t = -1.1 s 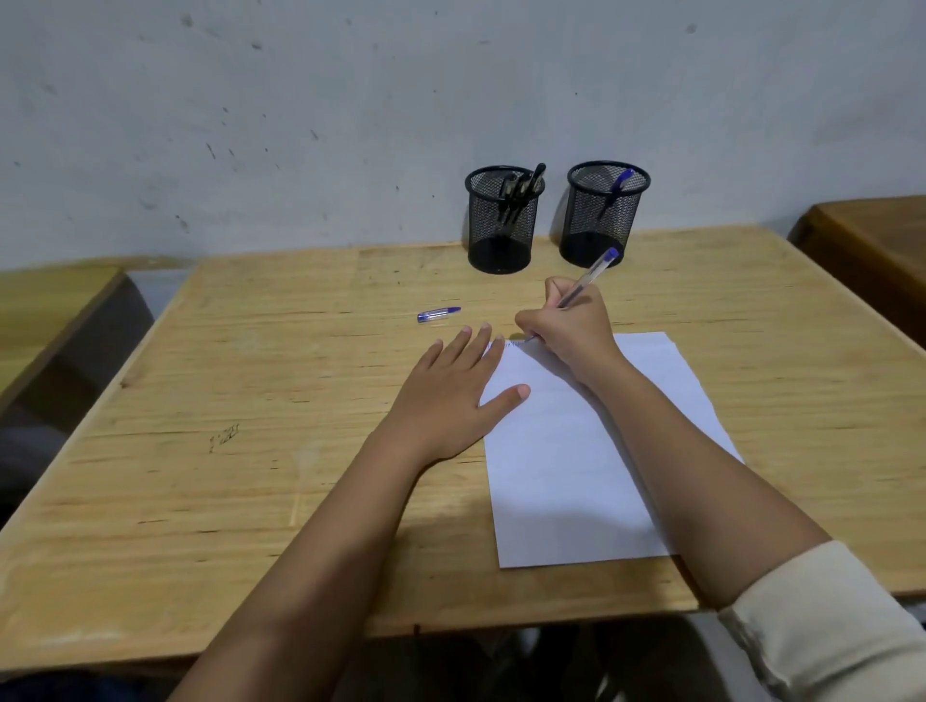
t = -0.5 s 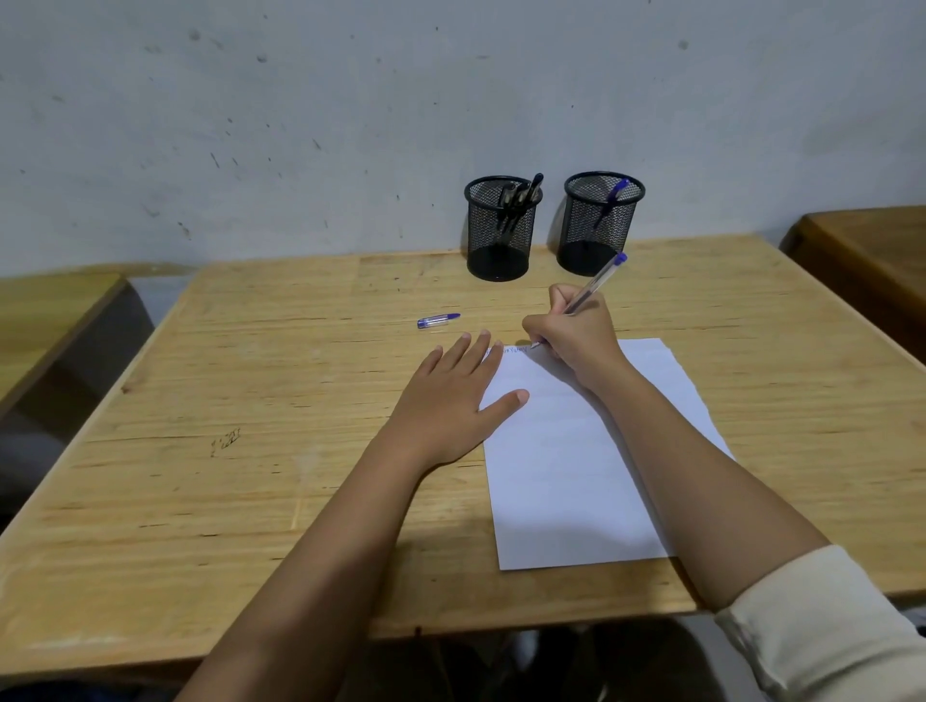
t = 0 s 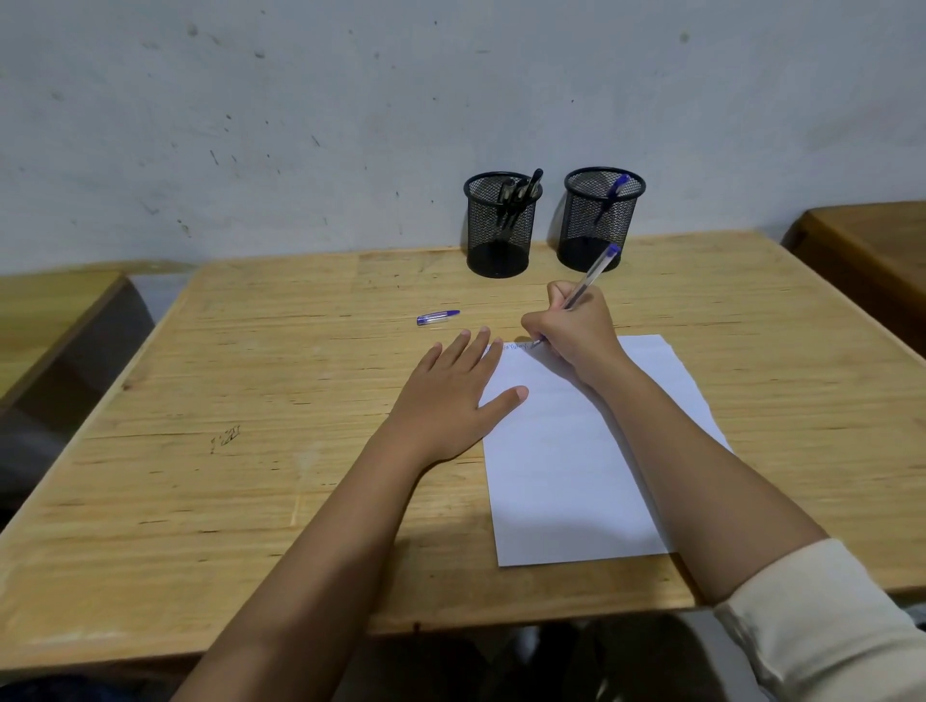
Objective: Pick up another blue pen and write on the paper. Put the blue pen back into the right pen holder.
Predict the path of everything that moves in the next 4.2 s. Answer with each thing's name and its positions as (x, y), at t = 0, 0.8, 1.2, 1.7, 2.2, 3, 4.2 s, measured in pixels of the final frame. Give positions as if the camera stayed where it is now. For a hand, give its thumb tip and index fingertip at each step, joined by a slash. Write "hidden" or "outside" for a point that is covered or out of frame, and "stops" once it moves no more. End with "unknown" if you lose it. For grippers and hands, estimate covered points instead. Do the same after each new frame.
clear blue ballpoint pen: (577, 292) (601, 295) (581, 286) (597, 282) (598, 279) (607, 274) (709, 157)
blue and clear pen cap: (437, 316) (437, 316) (440, 314) (443, 313) (506, 290) (519, 272) (786, 125)
left hand: (519, 385)/(499, 331) (517, 387)/(498, 333) (482, 336)/(466, 305) (451, 317)/(452, 312) (517, 310)/(519, 282) (535, 285)/(532, 261) (633, 195)/(574, 195)
right hand: (528, 328)/(558, 320) (538, 322)/(572, 316) (545, 285)/(536, 280) (558, 287)/(550, 281) (557, 283)/(549, 280) (652, 279)/(621, 265) (676, 153)/(677, 159)

